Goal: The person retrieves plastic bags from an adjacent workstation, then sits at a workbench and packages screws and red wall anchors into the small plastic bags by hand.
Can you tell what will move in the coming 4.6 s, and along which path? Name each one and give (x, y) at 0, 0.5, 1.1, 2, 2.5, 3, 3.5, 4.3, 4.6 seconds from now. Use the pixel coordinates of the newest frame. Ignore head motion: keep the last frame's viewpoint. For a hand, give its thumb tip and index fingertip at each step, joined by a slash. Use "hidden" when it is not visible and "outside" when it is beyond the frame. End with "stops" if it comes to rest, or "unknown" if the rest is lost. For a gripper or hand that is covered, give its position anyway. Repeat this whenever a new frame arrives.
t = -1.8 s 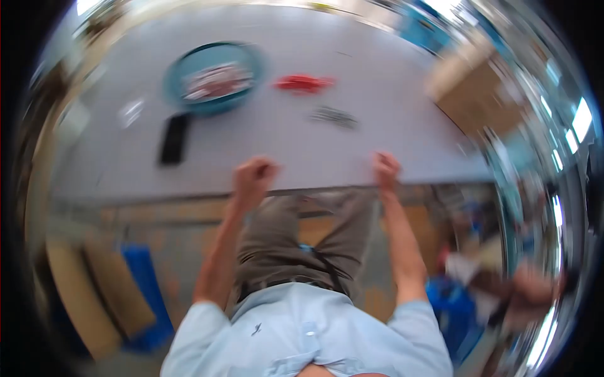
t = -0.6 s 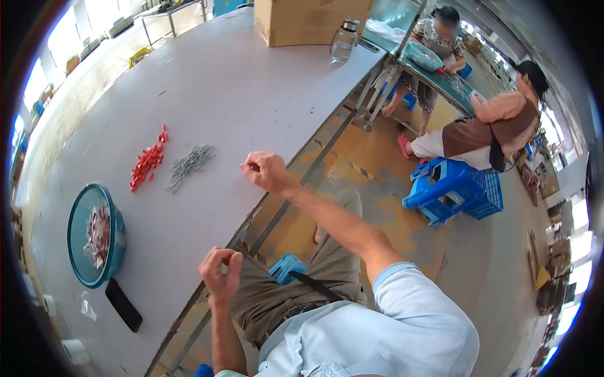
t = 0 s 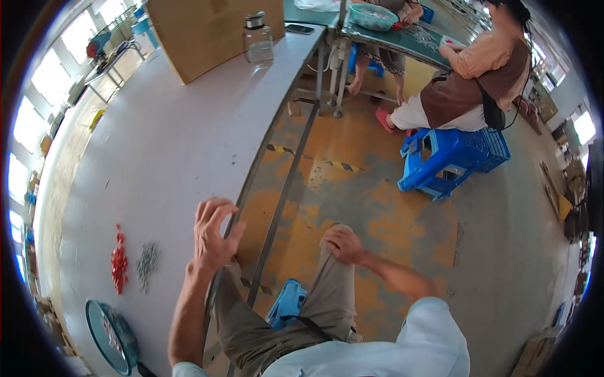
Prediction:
pack of small red-striped zip bags: hidden hidden hidden hidden hidden hidden (315, 1) outside outside
left hand: (237, 226)/(233, 211) (283, 112)/(281, 88) (284, 105)/(278, 84) (305, 59)/(302, 48) (319, 36)/(308, 29) (321, 40)/(307, 30) stops
right hand: (326, 246)/(325, 240) (351, 229)/(349, 223) (370, 164)/(371, 167) (377, 4)/(375, 4) outside (324, 1)/(320, 3) (318, 2)/(315, 3) outside outside

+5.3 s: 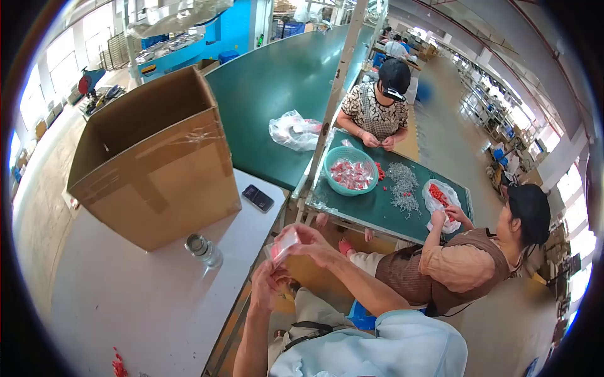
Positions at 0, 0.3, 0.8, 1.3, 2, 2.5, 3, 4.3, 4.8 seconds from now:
pack of small red-striped zip bags: (284, 246) (236, 286) (205, 359) outside outside outside outside outside outside
left hand: (269, 261)/(279, 263) (227, 298)/(232, 297) (205, 371)/(207, 372) outside outside outside outside outside outside
right hand: (292, 247)/(285, 230) (246, 294)/(227, 276) (206, 353)/(194, 346) outside outside outside/(161, 376) outside/(163, 376) outside outside

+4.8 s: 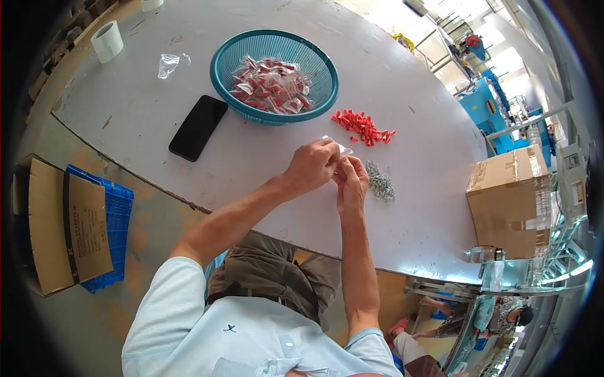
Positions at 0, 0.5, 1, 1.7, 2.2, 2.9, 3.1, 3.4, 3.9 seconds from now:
pack of small red-striped zip bags: (337, 148) (349, 150) (345, 152) (349, 155) (348, 153) (341, 147) (338, 145) (337, 145) (342, 146)
right hand: (347, 159)/(342, 158) (351, 162)/(349, 162) (348, 166)/(348, 164) (350, 169)/(346, 167) (349, 175)/(347, 173) (346, 161)/(342, 161) stops

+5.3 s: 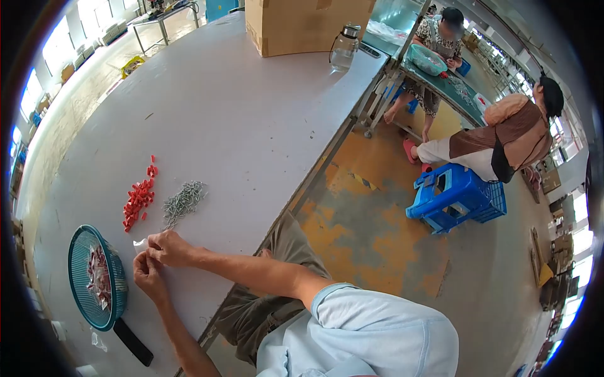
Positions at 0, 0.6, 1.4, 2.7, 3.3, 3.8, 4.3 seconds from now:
pack of small red-striped zip bags: (141, 245) (141, 245) (143, 247) (145, 253) (146, 240) (150, 256) (153, 257)
left hand: (146, 253)/(148, 253) (146, 253)/(150, 255) (141, 255)/(141, 259) (146, 260)/(145, 261) (146, 268)/(117, 252) (135, 265)/(133, 257) (140, 266)/(138, 259)
right hand: (150, 249)/(154, 250) (151, 249)/(155, 249) (149, 252)/(155, 256) (150, 259)/(143, 253) (152, 238)/(147, 238) (153, 259)/(155, 260) (153, 252)/(157, 253)

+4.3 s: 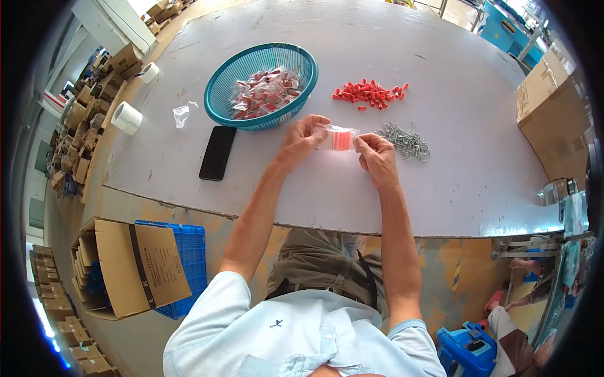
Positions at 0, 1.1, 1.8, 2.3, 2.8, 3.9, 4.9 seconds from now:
pack of small red-striped zip bags: (337, 139) (334, 139) (327, 136) (311, 133) stops
single small clear zip bag: hidden hidden (370, 139) (366, 153) (357, 145) (356, 149) (348, 137)
left hand: (327, 131)/(329, 125) (334, 140)/(329, 122) (327, 140)/(326, 127) (352, 150)/(352, 153) (353, 147)/(353, 149) (353, 146)/(350, 146) (342, 139)/(340, 138)
right hand: (355, 141)/(354, 145) (357, 141)/(354, 144) (379, 138)/(376, 140) (379, 153)/(375, 153) (380, 154)/(388, 150) (360, 155)/(363, 155) (374, 149)/(376, 140)

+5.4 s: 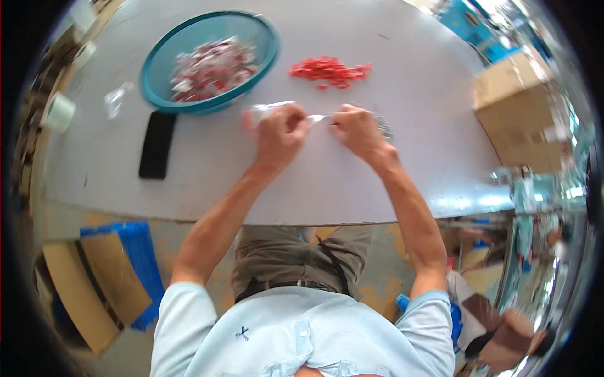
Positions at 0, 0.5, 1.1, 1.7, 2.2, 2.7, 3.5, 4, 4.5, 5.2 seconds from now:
single small clear zip bag: (316, 119) (313, 116) (307, 110) (309, 114) (322, 127) (323, 128) (331, 141) (326, 135) (315, 123) (313, 120)
small silver screw: (329, 116) (320, 113) (313, 107) hidden hidden hidden hidden hidden hidden hidden
red wall anchor: hidden hidden hidden (336, 158) hidden hidden hidden hidden hidden (324, 123)
left hand: (302, 118)/(302, 119) (307, 117)/(306, 117) (299, 112)/(299, 112) (299, 115)/(297, 113) (316, 130)/(315, 126) (324, 140)/(327, 136) (330, 140)/(330, 137) (322, 133)/(321, 133) (309, 124)/(308, 124) (304, 119)/(305, 119)
right hand: (333, 123)/(336, 125) (332, 131)/(332, 132) (326, 135)/(324, 127) (325, 138)/(328, 141) (325, 138)/(325, 143) (334, 137)/(333, 140) (336, 133)/(335, 132) (334, 125)/(331, 129) (333, 99)/(337, 97) (329, 124)/(329, 118)

